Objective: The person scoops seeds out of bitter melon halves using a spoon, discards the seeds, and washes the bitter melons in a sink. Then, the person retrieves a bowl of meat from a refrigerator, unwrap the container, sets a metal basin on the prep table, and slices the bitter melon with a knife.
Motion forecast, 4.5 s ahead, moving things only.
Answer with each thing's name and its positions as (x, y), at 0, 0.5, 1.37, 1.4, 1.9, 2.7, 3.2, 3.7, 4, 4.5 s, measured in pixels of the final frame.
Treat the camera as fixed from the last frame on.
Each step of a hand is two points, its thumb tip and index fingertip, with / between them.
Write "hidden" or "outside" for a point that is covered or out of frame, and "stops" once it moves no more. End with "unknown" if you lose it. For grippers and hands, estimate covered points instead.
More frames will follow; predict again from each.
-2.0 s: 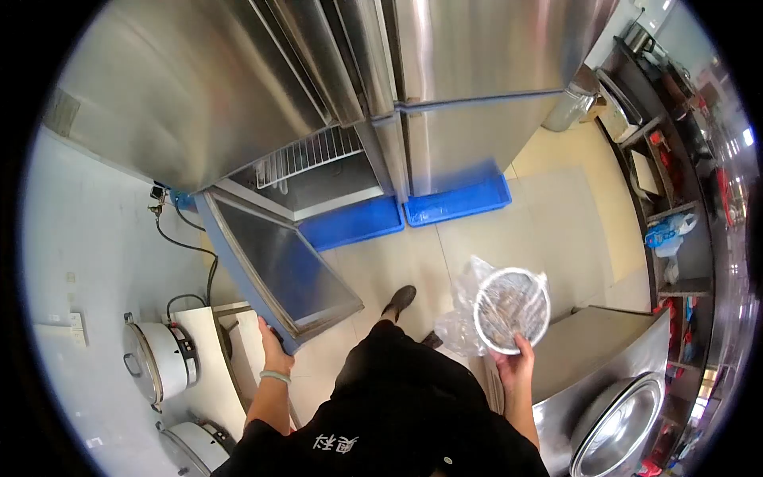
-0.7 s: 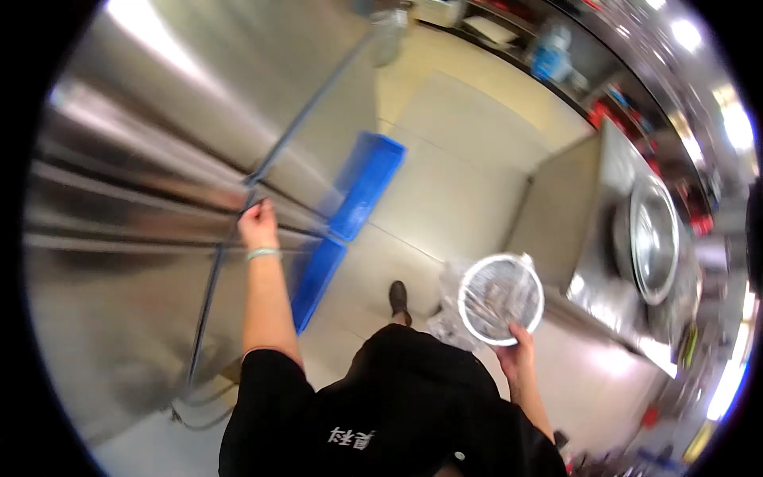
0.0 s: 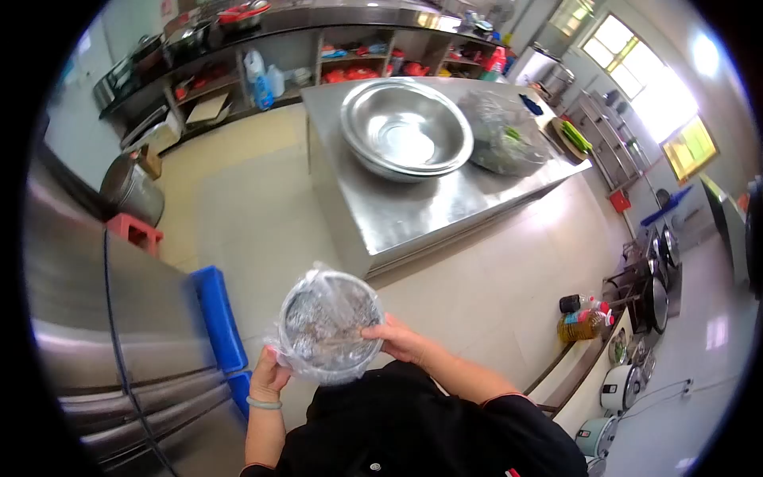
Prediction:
small metal bowl of meat: (330, 323) (538, 267) (576, 191) (578, 191) (582, 181) (585, 160) (567, 141) (564, 130) (569, 133) (563, 130)
clear plastic wrapping bag: (324, 326) (520, 266) (585, 196) (587, 196) (589, 178) (587, 165) (576, 139) (566, 125) (565, 131) (567, 134)
left hand: (269, 345)/(281, 324) (497, 262)/(494, 261) (561, 181)/(559, 187) (563, 181)/(560, 185) (570, 175)/(568, 178) (574, 152)/(571, 157) (556, 137)/(553, 140) (557, 135)/(556, 136) (562, 141)/(560, 141) (557, 137)/(553, 138)
right hand: (365, 331)/(352, 316) (549, 269)/(543, 252) (611, 198)/(609, 196) (613, 198)/(611, 197) (605, 173)/(604, 168) (594, 161)/(591, 159) (594, 131)/(591, 131) (583, 133)/(579, 128) (579, 141)/(572, 134) (585, 140)/(579, 139)

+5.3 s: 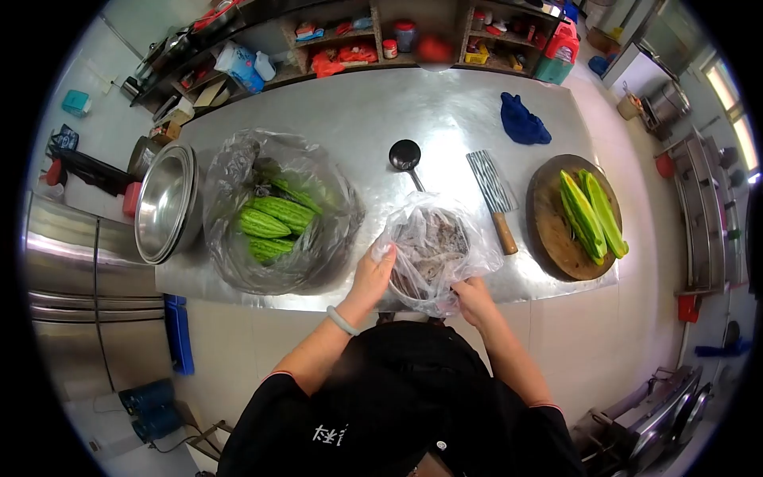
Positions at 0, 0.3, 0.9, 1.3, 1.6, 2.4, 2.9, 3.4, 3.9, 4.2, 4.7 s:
small metal bowl of meat: (429, 253) (436, 257) (478, 258) (480, 243) (480, 234) (466, 203) stops
clear plastic wrapping bag: (434, 248) (401, 237) (294, 233) (328, 259) (345, 256) (349, 258) (435, 233) (469, 303) (653, 343) (670, 334) (707, 264)
left hand: (390, 248)/(389, 237) (333, 203)/(348, 201) (203, 210)/(226, 194) (289, 237)/(293, 227) (312, 241)/(319, 232) (308, 208)/(332, 200) (347, 262)/(342, 225) (449, 288)/(469, 273) (634, 338)/(641, 330) (672, 335)/(670, 334) (707, 255)/(708, 259)
right hand: (446, 278)/(443, 269) (457, 273)/(449, 272) (492, 276)/(488, 274) (489, 262)/(485, 260) (490, 251)/(486, 250) (372, 298)/(379, 252) (456, 280)/(457, 267) (484, 339)/(485, 325) (658, 373)/(658, 359) (669, 338)/(676, 325) (708, 272)/(712, 267)

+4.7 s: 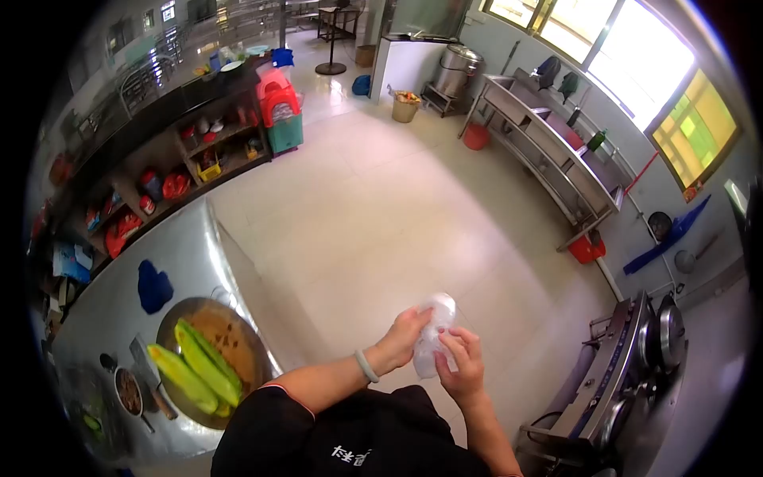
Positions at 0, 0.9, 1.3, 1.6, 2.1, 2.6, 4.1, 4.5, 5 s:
clear plastic wrapping bag: (434, 334) (458, 123) (460, 87) (457, 70) (436, 57) (420, 64) hidden hidden hidden
left hand: (434, 311)/(444, 314) (452, 127)/(453, 123) (458, 80)/(462, 85) (452, 65)/(455, 70) (435, 56)/(433, 59) (410, 55)/(405, 57) (469, 124)/(468, 131) (462, 146)/(460, 155) (490, 203)/(490, 204)
right hand: (440, 350)/(443, 338) (463, 117)/(465, 109) (462, 85)/(461, 83) (459, 66)/(457, 61) (442, 54)/(440, 54) (425, 62)/(426, 65) (417, 100)/(415, 103) (391, 123)/(389, 126) (367, 217)/(363, 223)

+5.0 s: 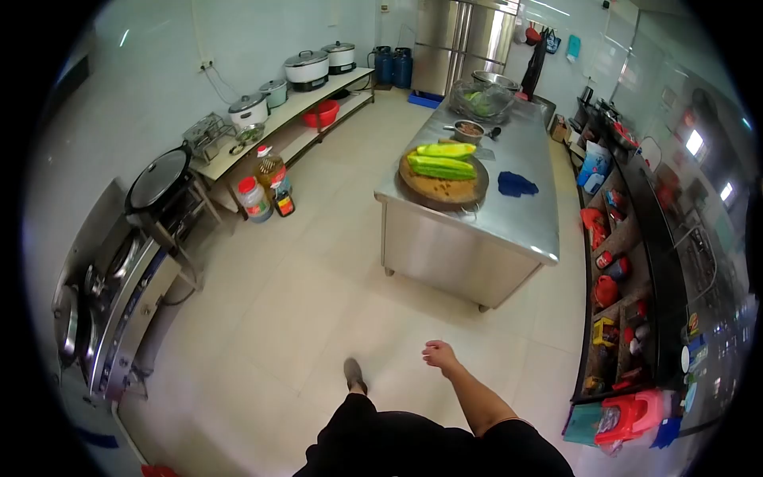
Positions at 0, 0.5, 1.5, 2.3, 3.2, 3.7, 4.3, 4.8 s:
small metal bowl of meat: (469, 132) (469, 132) (469, 132) (481, 126) (491, 128) stops
left hand: (295, 472)/(294, 473) (280, 216)/(280, 215) (329, 137)/(328, 139) (451, 114)/(457, 109) (468, 105)/(471, 111) (434, 83)/(432, 88) (466, 89)/(471, 89) (444, 71)/(445, 75)
right hand: (424, 352)/(423, 347) (380, 209)/(379, 209) (442, 119)/(440, 123) (475, 119)/(474, 125) (449, 133)/(461, 136) (468, 97)/(477, 96) (460, 92)/(467, 98) (466, 67)/(469, 67)

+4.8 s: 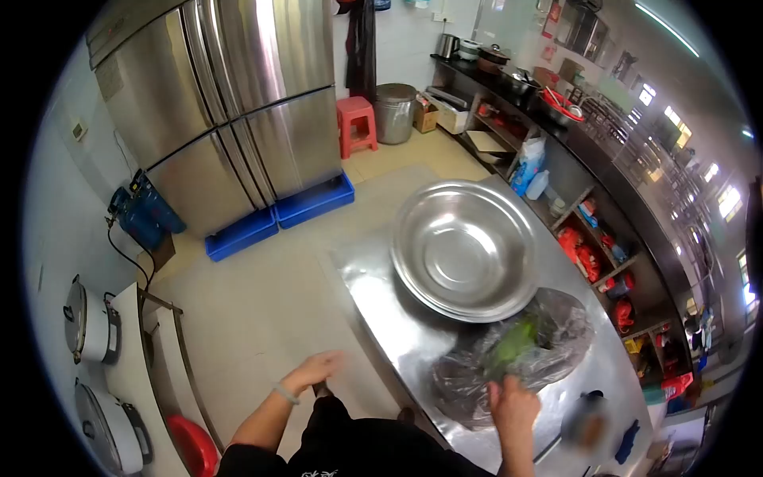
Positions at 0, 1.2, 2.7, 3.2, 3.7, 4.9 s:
plastic bag of bitter melons: (513, 355) (528, 377) stops
steel scoop with handle: hidden hidden hidden (524, 51) (528, 63) (530, 83)
left hand: (340, 361)/(342, 352) (228, 167)/(229, 161) (451, 89)/(456, 90) (497, 61)/(502, 56) (517, 70)/(519, 61) (516, 62)/(521, 59)
right hand: (490, 388)/(505, 389) (314, 123)/(317, 122) (486, 60)/(487, 61) (520, 68)/(523, 69) (532, 73)/(534, 79) (536, 76)/(533, 76)

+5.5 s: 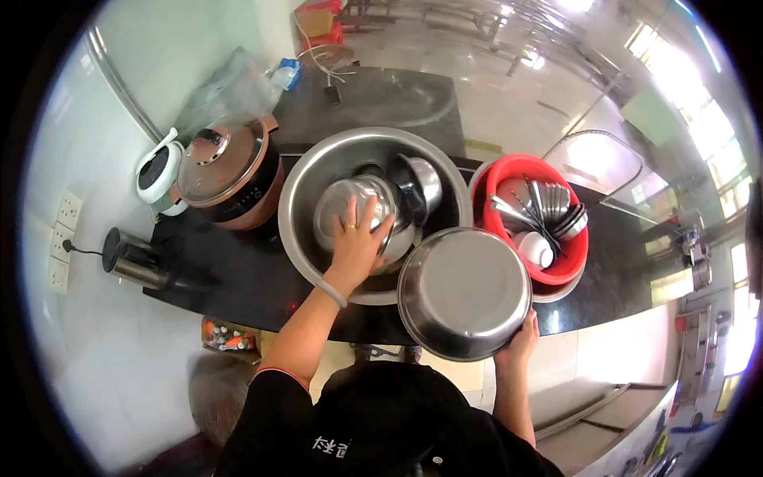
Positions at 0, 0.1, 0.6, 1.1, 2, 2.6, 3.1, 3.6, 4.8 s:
medium steel basin: (464, 293) (474, 306) (512, 383) outside hidden hidden hidden hidden outside
small steel mixing bowl: (354, 217) (360, 216) (408, 254) outside hidden hidden hidden hidden hidden
left hand: (382, 257)/(391, 218) (387, 266)/(399, 233) (376, 270)/(388, 241) outside unknown
right hand: (533, 311)/(522, 301) (541, 328)/(532, 318) (547, 433)/(541, 415) outside outside unknown

